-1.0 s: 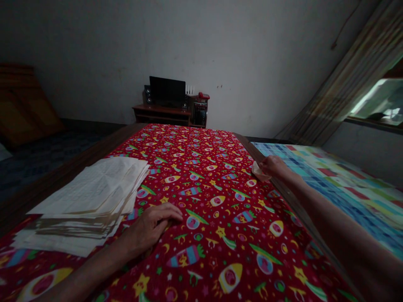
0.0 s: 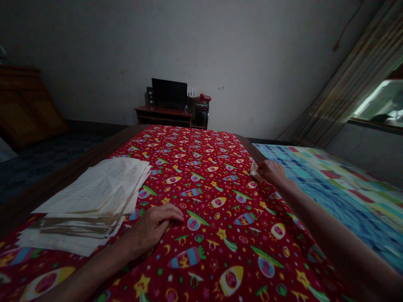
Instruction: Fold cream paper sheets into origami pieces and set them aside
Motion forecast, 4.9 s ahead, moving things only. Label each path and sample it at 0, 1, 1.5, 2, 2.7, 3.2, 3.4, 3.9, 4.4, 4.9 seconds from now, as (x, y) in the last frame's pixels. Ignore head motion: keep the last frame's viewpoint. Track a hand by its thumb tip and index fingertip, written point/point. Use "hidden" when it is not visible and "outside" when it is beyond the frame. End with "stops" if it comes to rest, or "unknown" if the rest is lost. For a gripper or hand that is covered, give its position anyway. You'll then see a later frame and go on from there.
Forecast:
creased cream paper sheet: (102, 184) (102, 184) (102, 184) (102, 184) (104, 187) (176, 216) (194, 220) (197, 213) (196, 219) (194, 220)
left hand: (171, 218)/(184, 223) (171, 220)/(184, 225) (121, 193)/(137, 190) (101, 212)/(102, 192) (94, 197)/(98, 198) (177, 231)/(172, 239) (195, 242)/(189, 248) (169, 233)/(174, 234) (174, 230)/(171, 246) (185, 251)/(184, 253)
right hand: (259, 169)/(260, 171) (259, 162)/(263, 169) (230, 211)/(233, 217) (231, 213)/(230, 216) (231, 212)/(230, 214) (226, 221)/(222, 210) (217, 241)/(208, 228) (221, 237)/(214, 241) stops

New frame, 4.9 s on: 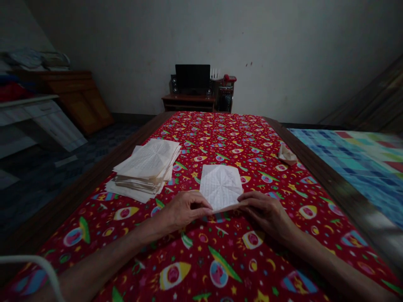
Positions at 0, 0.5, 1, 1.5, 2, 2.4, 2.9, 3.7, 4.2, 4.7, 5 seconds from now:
creased cream paper sheet: (221, 186) (221, 188) (221, 188) (221, 189) (221, 189) (221, 188) (221, 189) (213, 177) (159, 155) (154, 157) (154, 157)
creased cream paper sheet: hidden hidden hidden hidden hidden hidden hidden (221, 205) (219, 194) stops
left hand: (212, 211)/(212, 213) (211, 218)/(213, 215) (215, 225)/(215, 218) (216, 228)/(215, 217) (213, 220)/(216, 221) (217, 223)/(218, 219) (217, 222)/(218, 223) (191, 181)/(191, 184) (130, 154)/(128, 155) (127, 157)/(126, 154) (173, 177)/(182, 169)

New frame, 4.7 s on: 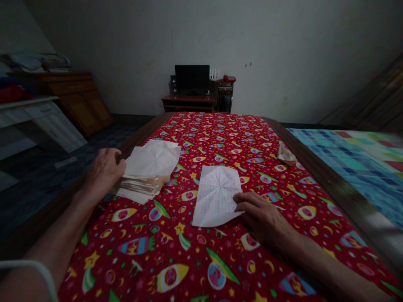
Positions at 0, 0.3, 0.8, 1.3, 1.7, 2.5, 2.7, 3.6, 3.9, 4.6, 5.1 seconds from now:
left hand: (125, 159)/(124, 155) (171, 178)/(180, 170) (204, 209)/(214, 201) (204, 211)/(212, 212) (201, 195)/(197, 205) (204, 189)/(196, 198) (205, 187)/(198, 197) (200, 191)/(197, 187) (218, 215)/(228, 200) (220, 221)/(228, 207) (220, 221)/(228, 208)
right hand: (242, 210)/(237, 214) (243, 212)/(236, 214) (248, 208)/(240, 207) (247, 211)/(240, 213) (243, 196)/(250, 208) (239, 192)/(244, 202) stops

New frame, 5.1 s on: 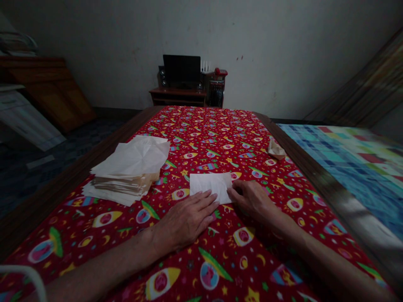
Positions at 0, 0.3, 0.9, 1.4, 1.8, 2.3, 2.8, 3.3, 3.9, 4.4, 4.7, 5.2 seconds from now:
creased cream paper sheet: (212, 185) (212, 185) (212, 184) (212, 188) (213, 186) (213, 188) (209, 186) (211, 188) (209, 185) (223, 173) (214, 178) (214, 185)
left hand: (213, 218)/(221, 204) (213, 218)/(220, 204) (210, 219)/(220, 208) (187, 218)/(200, 204) (201, 209)/(211, 199) (209, 206)/(209, 181) (200, 208)/(202, 186) (193, 215)/(202, 203) (190, 201)/(201, 192) (204, 172)/(193, 151) (207, 180)/(191, 155) (199, 180)/(199, 158)
right hand: (230, 189)/(237, 198) (231, 189)/(236, 198) (216, 225)/(208, 202) (230, 231)/(224, 201) (230, 217)/(224, 203) (223, 202)/(221, 181) (213, 220)/(211, 196) (226, 218)/(221, 200) (216, 200)/(211, 199) (234, 169)/(229, 174) (229, 175)/(225, 165) (226, 192)/(220, 189)

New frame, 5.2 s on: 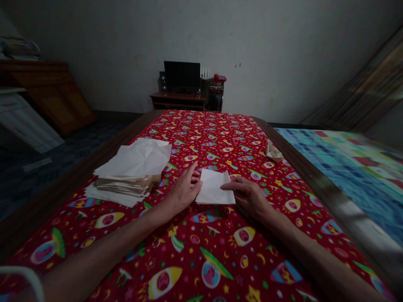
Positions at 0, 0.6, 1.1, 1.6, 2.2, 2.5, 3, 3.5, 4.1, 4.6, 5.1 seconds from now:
creased cream paper sheet: (215, 187) (218, 188) (217, 183) (216, 181) (217, 181) (217, 180) (222, 180) (219, 178) stops
left hand: (199, 182)/(199, 161) (206, 205)/(219, 197) (204, 192)/(209, 193) (205, 184)/(202, 190) (206, 180)/(201, 184) (205, 179)/(201, 185) (216, 192)/(223, 184) (217, 197)/(225, 187) (216, 194)/(220, 181) (209, 196)/(213, 182) (220, 204)/(226, 191)
right hand: (226, 193)/(220, 191) (233, 197)/(223, 193) (233, 195)/(231, 199) (231, 189)/(232, 195) (231, 185)/(234, 191) (231, 184)/(234, 190) (231, 184)/(235, 190) (234, 183)/(234, 184) (225, 196)/(224, 178) (226, 214)/(223, 191) (227, 211)/(225, 191)

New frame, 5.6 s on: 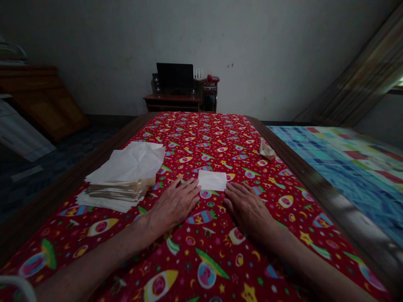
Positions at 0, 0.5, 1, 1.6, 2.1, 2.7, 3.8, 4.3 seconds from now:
creased cream paper sheet: (212, 180) (212, 180) (213, 192) (210, 190) (211, 190) (211, 191) (212, 190) (213, 188)
left hand: (198, 198)/(203, 190) (195, 197)/(201, 188) (198, 202)/(202, 194) (205, 209)/(203, 213) (201, 205)/(197, 210) (200, 205)/(197, 210) (199, 205)/(199, 199) (204, 216)/(218, 206)
right hand: (227, 200)/(222, 194) (225, 183)/(226, 182) (223, 210)/(221, 210) (221, 205)/(221, 209) (225, 203)/(223, 205) (228, 215)/(218, 206) (228, 214)/(219, 210) (228, 214)/(220, 211)

